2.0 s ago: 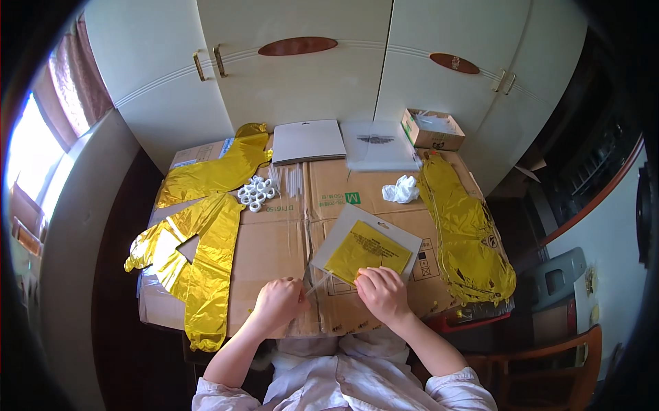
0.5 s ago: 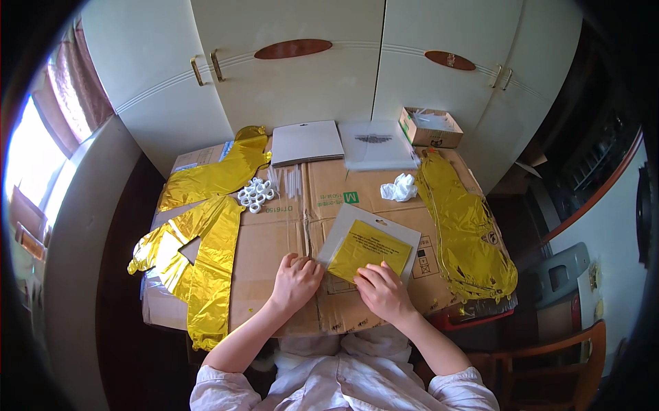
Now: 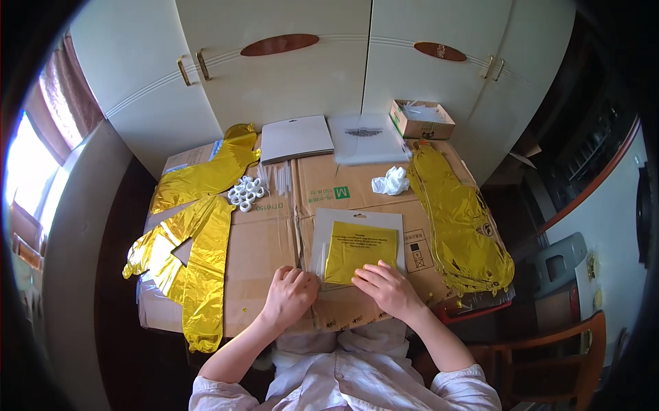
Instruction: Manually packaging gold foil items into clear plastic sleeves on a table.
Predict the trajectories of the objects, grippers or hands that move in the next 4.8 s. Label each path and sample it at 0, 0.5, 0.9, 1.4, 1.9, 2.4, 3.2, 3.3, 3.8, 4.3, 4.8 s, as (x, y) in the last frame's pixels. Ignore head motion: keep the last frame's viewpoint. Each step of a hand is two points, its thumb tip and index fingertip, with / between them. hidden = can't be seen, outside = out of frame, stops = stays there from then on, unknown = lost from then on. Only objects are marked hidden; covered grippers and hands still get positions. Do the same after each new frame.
clear sleeve with card and folded gold foil: (357, 250) (358, 248) (356, 247) (355, 247) (358, 256) (360, 256) (359, 257) (359, 257) (362, 260) (358, 267) (359, 282)
left hand: (312, 288)/(312, 284) (324, 281)/(325, 260) (329, 285)/(332, 265) (325, 286)/(330, 269) (316, 308)/(322, 297) (314, 311)/(323, 300) (312, 312)/(321, 302) (313, 311)/(321, 301) (322, 331)/(320, 301) (322, 331)/(324, 311) (324, 330)/(325, 325)
right hand: (368, 288)/(357, 279) (369, 288)/(360, 275) (390, 281)/(384, 270) (393, 279)/(384, 271) (331, 319)/(332, 314) (329, 316)/(333, 314) (331, 317)/(334, 314) (346, 318)/(350, 315) (523, 284)/(518, 283) (410, 322)/(413, 289) (403, 319)/(410, 309)

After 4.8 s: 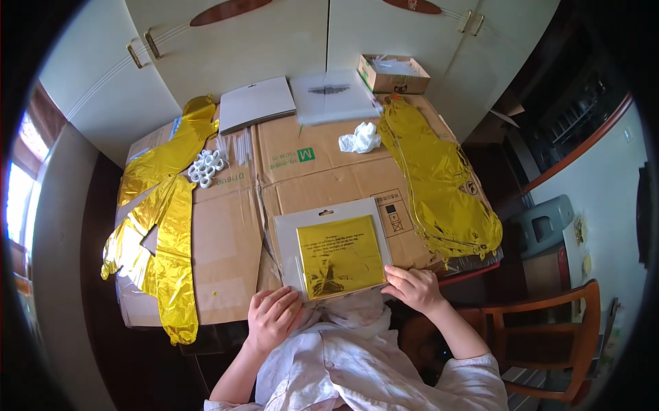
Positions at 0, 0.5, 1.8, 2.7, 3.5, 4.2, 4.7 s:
clear sleeve with card and folded gold foil: (333, 252) (333, 251) (336, 248) (348, 263) (438, 311) hidden hidden
left hand: (300, 307)/(300, 302) (296, 300)/(294, 302) (341, 322)/(335, 287) (313, 321)/(304, 302) (314, 332)/(324, 329) (273, 320)/(274, 311) (292, 301)/(291, 293)
right hand: (385, 289)/(392, 278) (382, 280)/(393, 279) (390, 282)/(380, 272) (403, 289)/(404, 289) (466, 320)/(462, 320) (445, 273)/(446, 275) (445, 246)/(433, 263)

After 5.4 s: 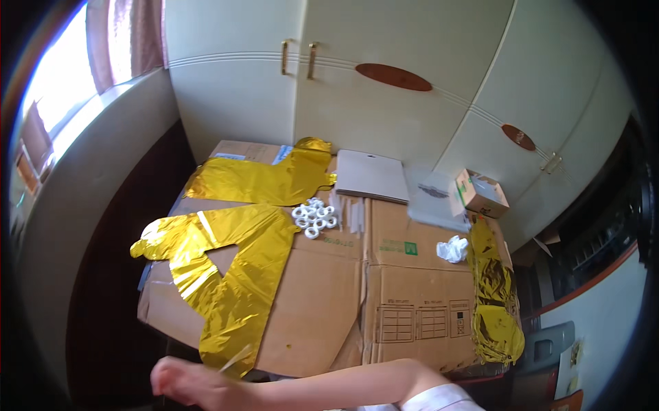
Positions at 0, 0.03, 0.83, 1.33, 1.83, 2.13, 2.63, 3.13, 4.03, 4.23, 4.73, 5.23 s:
thin adhesive backing strip: (235, 360) (216, 371) (256, 388) (271, 393) hidden hidden hidden hidden hidden hidden hidden hidden
gold foil letter A balloon: (237, 264) (237, 264) (237, 264) (237, 264) (237, 264) (237, 264) (237, 264) (237, 264) (226, 269) (226, 271) (227, 266) (227, 264)
dark open bin: hidden hidden (175, 363) (175, 363) (193, 360) (200, 364) (216, 369) (225, 375) (235, 385) stops
left hand: (329, 363)/(328, 353) (329, 364)/(329, 353) (296, 386)/(293, 370) (256, 394)/(263, 394) (208, 350)/(197, 345) (229, 361)/(219, 355) (252, 367)/(243, 363) (230, 353)/(228, 350) (176, 358)/(166, 349) (220, 371)/(212, 352) (230, 358)/(220, 350) (215, 338)/(211, 334)
right hand: (176, 379)/(176, 391) (144, 385)/(148, 397) (200, 399)/(188, 401) (265, 378)/(244, 376) (365, 392)/(359, 389) outside (348, 410)/(341, 406) outside/(340, 406) (235, 361)/(240, 351) (232, 355)/(232, 348) (226, 351)/(226, 346) (241, 355)/(238, 347)

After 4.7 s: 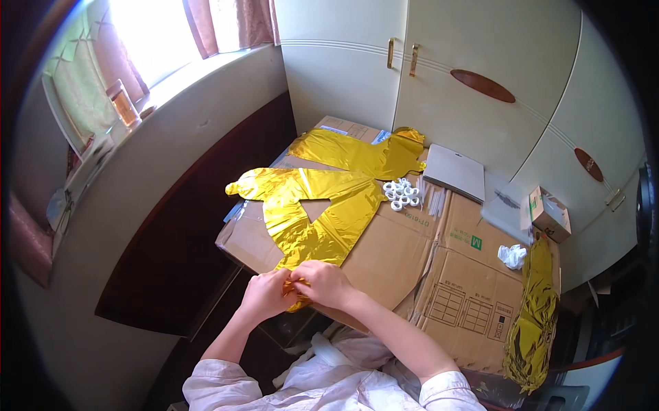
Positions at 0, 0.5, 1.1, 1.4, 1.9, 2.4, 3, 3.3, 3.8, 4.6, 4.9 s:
gold foil letter A balloon: (321, 215) (322, 214) (309, 206) (292, 195) (278, 194) (279, 192) (239, 193) (181, 212) (145, 179) (320, 234) (359, 224)
left hand: (295, 292)/(288, 282) (290, 270)/(287, 266) (239, 215)/(240, 216) (225, 198)/(225, 201) (219, 213)/(218, 219) (303, 169)/(288, 172) (215, 160)/(210, 159) (140, 186)/(142, 192) (113, 157)/(107, 168) (374, 273)/(362, 264) (343, 295)/(334, 291)
right hand: (295, 283)/(297, 279) (305, 293)/(306, 285) (313, 290)/(319, 247) (310, 275)/(322, 243) (326, 228)/(338, 202) (328, 228)/(340, 203) (324, 228)/(334, 202) unknown

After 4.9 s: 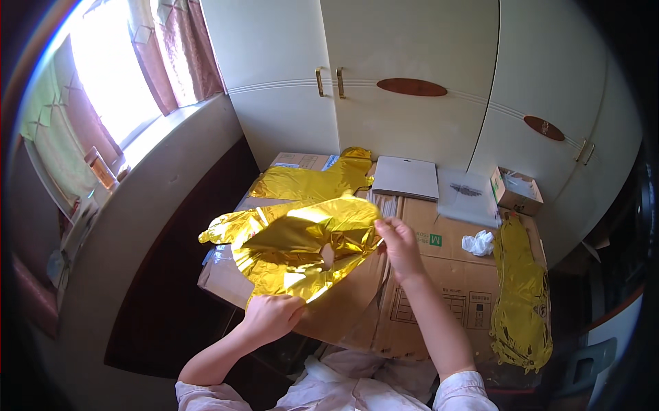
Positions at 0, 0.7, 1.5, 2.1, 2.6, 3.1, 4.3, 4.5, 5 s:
gold foil letter A balloon: (307, 247) (504, 306) (402, 288) (417, 282) (432, 280) stops
left hand: (304, 311)/(297, 309) (359, 377)/(357, 368) (343, 288)/(336, 285) (388, 301)/(397, 269) (406, 396)/(440, 376) outside (372, 317)/(381, 288) (403, 315)/(414, 294) (472, 336)/(485, 317)
right hand: (377, 221)/(374, 225) (595, 289)/(582, 258) (427, 225)/(433, 216) (445, 317)/(455, 292) (494, 374)/(488, 353) unknown

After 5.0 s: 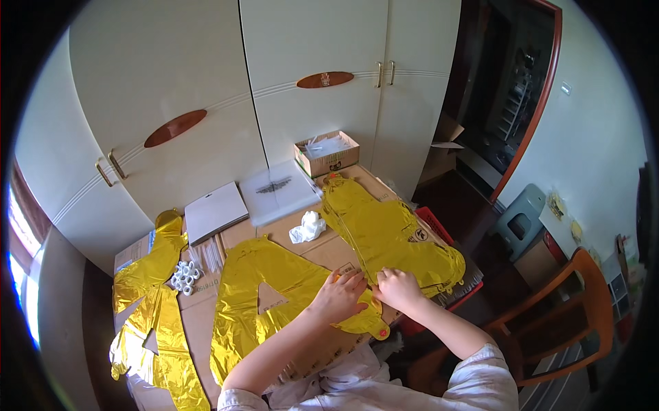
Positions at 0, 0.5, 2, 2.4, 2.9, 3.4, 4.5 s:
gold foil number balloon: (389, 238) (391, 237) (396, 253) (363, 272) (353, 313) (311, 304) (290, 307)
left hand: (366, 306)/(365, 282) (372, 306)/(370, 280) (378, 222)/(373, 203) (352, 216)/(343, 219) (344, 280)/(320, 263) (276, 251)/(264, 242) (277, 286)/(265, 259)
right hand: (382, 284)/(386, 280) (392, 272)/(392, 268) (424, 334)/(421, 331) (412, 362)/(408, 359) (368, 390)/(357, 387) (327, 392)/(316, 388) (324, 298)/(325, 273)

